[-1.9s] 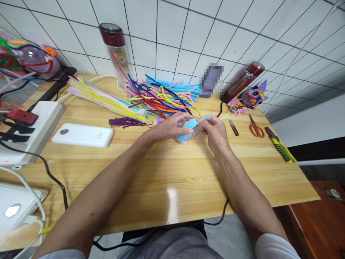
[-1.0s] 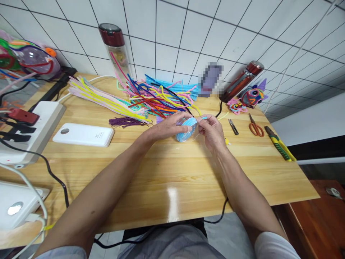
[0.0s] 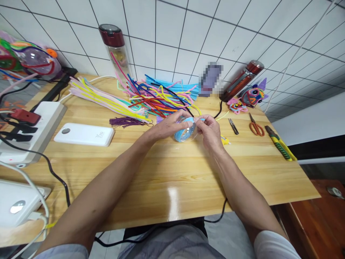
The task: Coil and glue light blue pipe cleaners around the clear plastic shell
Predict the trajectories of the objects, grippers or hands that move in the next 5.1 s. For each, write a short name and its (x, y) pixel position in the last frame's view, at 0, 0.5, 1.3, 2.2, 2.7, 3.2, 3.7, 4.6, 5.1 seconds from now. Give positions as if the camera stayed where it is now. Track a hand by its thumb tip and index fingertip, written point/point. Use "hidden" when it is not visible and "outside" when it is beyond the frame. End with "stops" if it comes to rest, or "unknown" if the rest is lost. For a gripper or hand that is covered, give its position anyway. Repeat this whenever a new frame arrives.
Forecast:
right hand: (193, 118)/(197, 120) (193, 119)/(196, 120) (191, 120)/(195, 122) (193, 121)/(196, 123) (195, 121)/(196, 123) (193, 122)/(196, 122) (193, 122)/(196, 122) (188, 131)/(192, 125) (187, 130)/(191, 124)

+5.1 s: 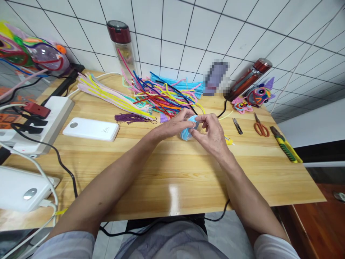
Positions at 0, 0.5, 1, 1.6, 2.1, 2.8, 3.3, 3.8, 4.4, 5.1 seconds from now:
clear plastic shell wrapped with light blue pipe cleaner: (188, 128) (189, 128) (190, 128) (190, 128) (191, 128) (198, 123) (197, 124) (196, 126) (198, 125) (199, 133)
left hand: (192, 126)/(194, 117) (194, 126)/(193, 117) (196, 126)/(194, 118) (196, 125)/(194, 117) (197, 127)/(195, 118) (197, 130)/(203, 113) (197, 131)/(203, 116) (196, 132)/(203, 117) (197, 129)/(203, 114) (201, 122)/(202, 117)
right hand: (191, 127)/(195, 122) (191, 127)/(195, 122) (197, 125)/(196, 121) (198, 126)/(194, 122) (203, 126)/(198, 123) (208, 119)/(208, 118) (206, 121)/(204, 120) (205, 122)/(202, 119) (208, 118)/(204, 118) (209, 127)/(205, 119)

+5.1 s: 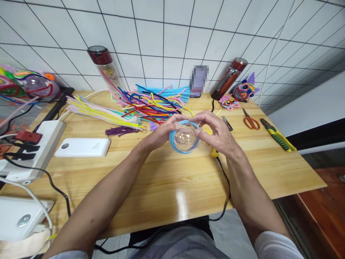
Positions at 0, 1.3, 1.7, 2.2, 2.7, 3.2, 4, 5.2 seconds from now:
clear plastic shell wrapped with light blue pipe cleaner: (184, 137) (186, 139) (186, 137) (186, 132) (184, 127) (189, 130) (189, 134) (189, 135)
left hand: (184, 127)/(187, 121) (187, 128)/(191, 123) (186, 128)/(190, 122) (186, 127)/(189, 118) (184, 124)/(187, 114) (188, 135)/(195, 123) (188, 140)/(195, 128) (187, 140)/(196, 129)
right hand: (191, 131)/(188, 123) (191, 133)/(186, 123) (191, 132)/(189, 120) (204, 110)/(206, 116) (208, 111)/(212, 118) (197, 123)/(198, 124) (195, 130)/(196, 128) (194, 131)/(195, 129)

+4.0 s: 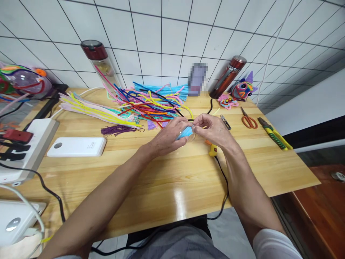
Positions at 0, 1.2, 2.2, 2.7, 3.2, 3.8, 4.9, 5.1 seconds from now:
yellow hot glue gun: (212, 148) (212, 148) (212, 148) (212, 148) (210, 139) (227, 132) (210, 128) (210, 128)
right hand: (193, 129)/(194, 127) (193, 130)/(194, 127) (193, 122)/(192, 119) (212, 131)/(214, 135) (209, 143)/(217, 140) (226, 137)/(223, 136) (212, 138)/(211, 141) (212, 139)/(209, 140)

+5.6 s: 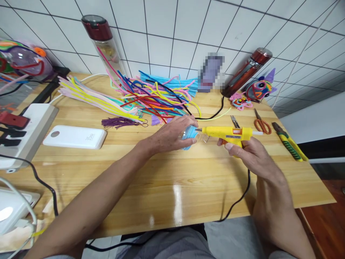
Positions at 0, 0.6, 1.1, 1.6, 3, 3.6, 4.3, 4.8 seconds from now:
yellow hot glue gun: (229, 135) (229, 136) (229, 138) (229, 138) (229, 138) (242, 133) (226, 141) (226, 141)
right hand: (223, 143)/(219, 143) (223, 144)/(219, 144) (222, 146)/(219, 148) (222, 148)/(217, 146) (223, 146)/(219, 147) (239, 136)/(236, 139) (243, 123)/(243, 122) (235, 123)/(231, 121)

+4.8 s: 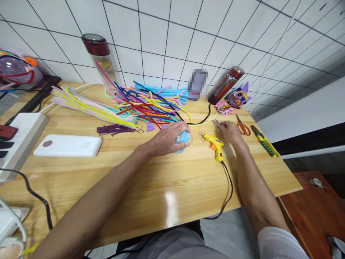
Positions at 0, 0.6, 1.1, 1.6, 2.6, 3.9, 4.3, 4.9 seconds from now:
small black thread snips: (218, 125) (211, 122) (212, 116) (200, 131) (197, 132) stops
right hand: (221, 126)/(219, 125) (209, 126)/(208, 128) (213, 125)/(208, 125) (199, 138)/(194, 135) (197, 138)/(191, 135) stops

